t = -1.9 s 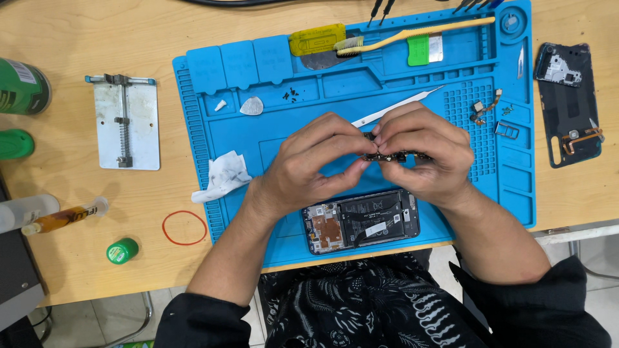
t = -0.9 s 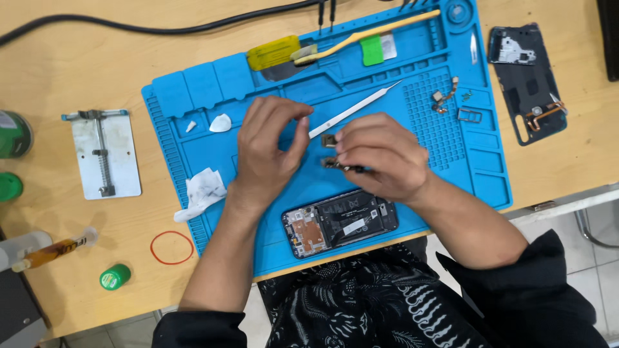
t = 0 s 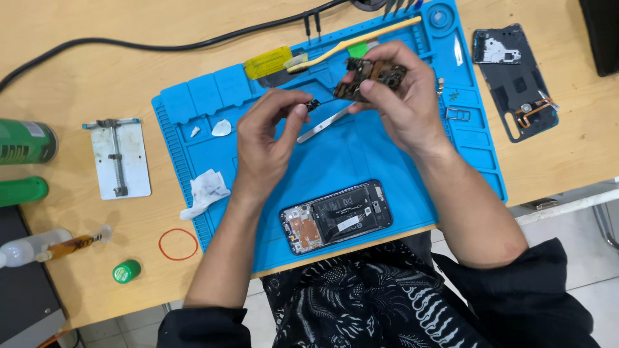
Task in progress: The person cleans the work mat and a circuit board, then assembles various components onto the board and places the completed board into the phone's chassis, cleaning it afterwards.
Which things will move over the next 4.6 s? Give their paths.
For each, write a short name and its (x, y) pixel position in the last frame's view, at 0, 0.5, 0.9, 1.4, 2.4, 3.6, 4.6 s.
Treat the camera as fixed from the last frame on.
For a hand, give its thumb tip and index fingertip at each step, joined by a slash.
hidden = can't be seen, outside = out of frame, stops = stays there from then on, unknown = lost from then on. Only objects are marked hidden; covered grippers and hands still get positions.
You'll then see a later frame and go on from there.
phone circuit board: (369, 79) (333, 116) (333, 119) (348, 115) (340, 97) (332, 115) (328, 121)
small black camera module: (312, 104) (301, 116) (303, 119) hidden hidden hidden hidden
small camera module with copper connector: (430, 109) (430, 109) (430, 109) (430, 109) (292, 120) (306, 127) (298, 123)
left hand: (307, 106)/(313, 98) (303, 121)/(300, 109) (306, 123)/(301, 112) (296, 109)/(295, 100) (292, 128)/(287, 123) (305, 130)/(305, 125) (305, 130)/(295, 114)
right hand: (363, 83)/(365, 63) (325, 127)/(322, 105) (320, 127)/(322, 112) (330, 118)/(338, 108) (335, 105)/(332, 79) (320, 127)/(321, 106) (311, 137)/(319, 112)

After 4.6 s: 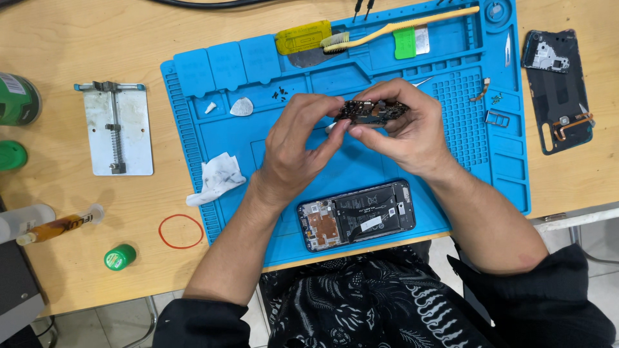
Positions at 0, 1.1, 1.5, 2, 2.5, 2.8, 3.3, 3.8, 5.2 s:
phone circuit board: (373, 111) (372, 123) (372, 125) (373, 118) (469, 62) outside (540, 49) (360, 70) (367, 87)
small curved flex cable: (483, 92) (483, 92) (483, 92) (483, 92) (485, 92) (486, 93) (439, 92) (327, 90) (332, 91)
left hand: (346, 119)/(344, 100) (345, 127)/(346, 112) (346, 127)/(347, 112) (345, 124)/(344, 101) (348, 96)/(352, 82) (471, 92)/(488, 78) (429, 103)/(434, 93) (331, 98)/(325, 88) (337, 101)/(332, 94)
right hand: (347, 127)/(359, 100) (352, 134)/(363, 116) (358, 128)/(365, 116) (356, 128)/(365, 108) (471, 70)/(477, 48) outside (539, 61)/(549, 28) (363, 77)/(357, 52) (353, 94)/(360, 78)

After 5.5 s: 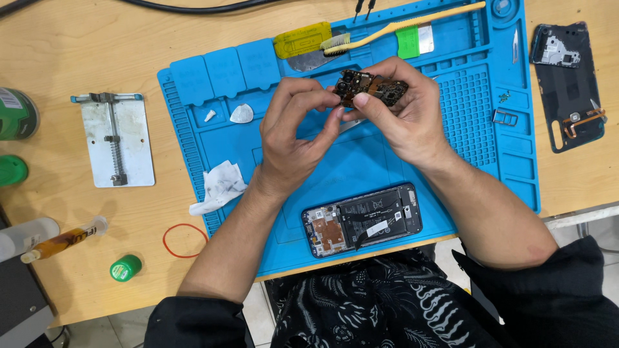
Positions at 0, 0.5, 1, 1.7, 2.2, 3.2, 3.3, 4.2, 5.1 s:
phone circuit board: (370, 89) (358, 91) (361, 106) (264, 229) (261, 243) (321, 237) stops
left hand: (341, 106)/(334, 100) (340, 103)/(330, 85) (351, 116)/(346, 81) (257, 234)/(257, 224) (254, 266)/(265, 219) (331, 258)/(317, 237) (332, 258)/(318, 239) (328, 249)/(324, 228) (329, 235)/(320, 213)
right hand: (357, 96)/(360, 80) (351, 102)/(345, 71) (356, 115)/(362, 36) (381, 257)/(366, 207) (372, 254)/(366, 205) (370, 251)/(367, 207) stops

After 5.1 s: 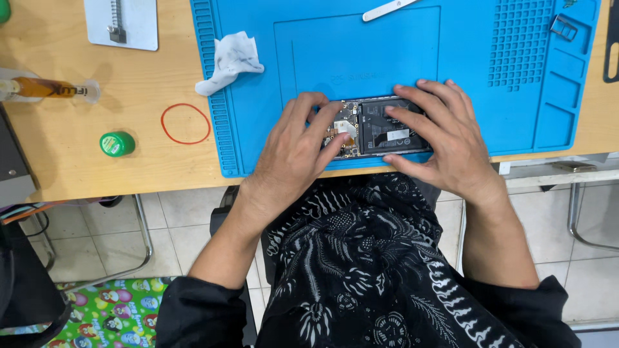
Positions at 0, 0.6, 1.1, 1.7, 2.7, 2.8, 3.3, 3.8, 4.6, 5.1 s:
left hand: (346, 130)/(340, 101) (353, 136)/(339, 93) (351, 140)/(337, 104) (351, 144)/(340, 110) (314, 153)/(324, 132) (310, 154)/(323, 134) (311, 149)/(322, 134) (327, 134)/(321, 131) stops
right hand: (384, 157)/(389, 107) (377, 120)/(386, 112) (387, 112)/(392, 111) (384, 106)/(391, 106) (355, 146)/(346, 136) (354, 148)/(346, 136) (355, 138)/(350, 121) (346, 117)/(347, 103) (349, 127)/(356, 117) (356, 121)/(360, 115)

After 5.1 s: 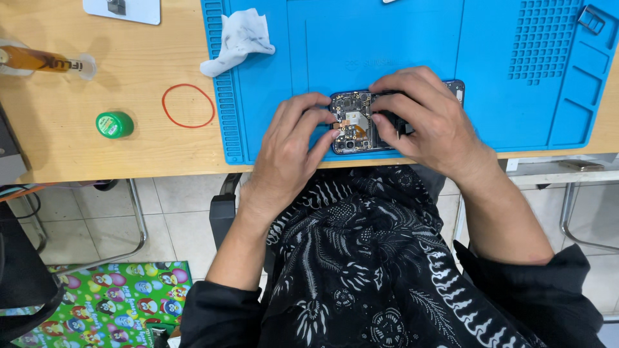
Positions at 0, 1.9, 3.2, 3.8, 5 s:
phone circuit board: (352, 123) (355, 116) (347, 78) (351, 77) (357, 73)
open phone chassis with battery: (396, 118) (395, 112) (385, 97) (389, 96) (392, 97)
metal scalpel: hidden outside outside (398, 19) (380, 33)
left hand: (338, 128)/(332, 120) (353, 147)/(394, 62) (362, 111)/(338, 61) (345, 84)/(340, 65) (357, 100)/(363, 64)
right hand: (371, 113)/(374, 106) outside (368, 5)/outside (384, 27)/(386, 29) (385, 31)/(385, 37)

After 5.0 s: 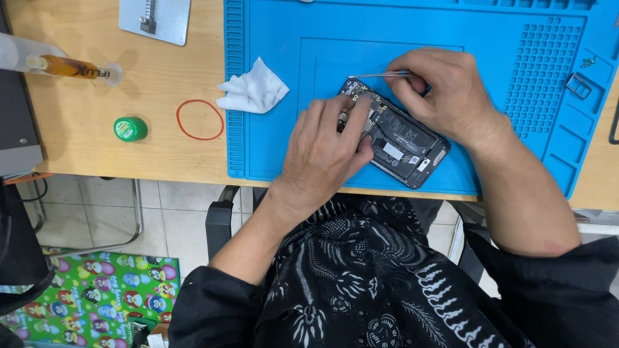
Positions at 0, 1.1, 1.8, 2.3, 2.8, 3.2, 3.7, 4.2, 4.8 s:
phone circuit board: (360, 108) (362, 105) (358, 108) (360, 108) (356, 109) (358, 107) (356, 116) (332, 143) (332, 139)
open phone chassis with battery: (390, 134) (390, 135) (388, 135) (391, 136) (388, 137) (387, 137) (385, 133) (373, 144) (371, 142)
metal scalpel: (385, 74) (385, 110) (420, 110) (390, 87) (394, 85) (393, 113) (406, 145) (473, 83) (469, 87)
left hand: (358, 132)/(365, 102) (360, 126)/(354, 105) (351, 137)/(353, 109) (349, 137)/(356, 108) (351, 139)/(349, 109) (345, 121)/(350, 103) (353, 116)/(359, 98) (327, 161)/(338, 145) (320, 163)/(334, 145)
right hand: (390, 72)/(390, 77) (381, 120)/(388, 111) (402, 112)/(406, 118) (395, 91)/(391, 89) (398, 88)/(392, 91) (381, 117)/(388, 106) (382, 177)/(427, 140) (459, 95)/(482, 73) (363, 167)/(358, 156)

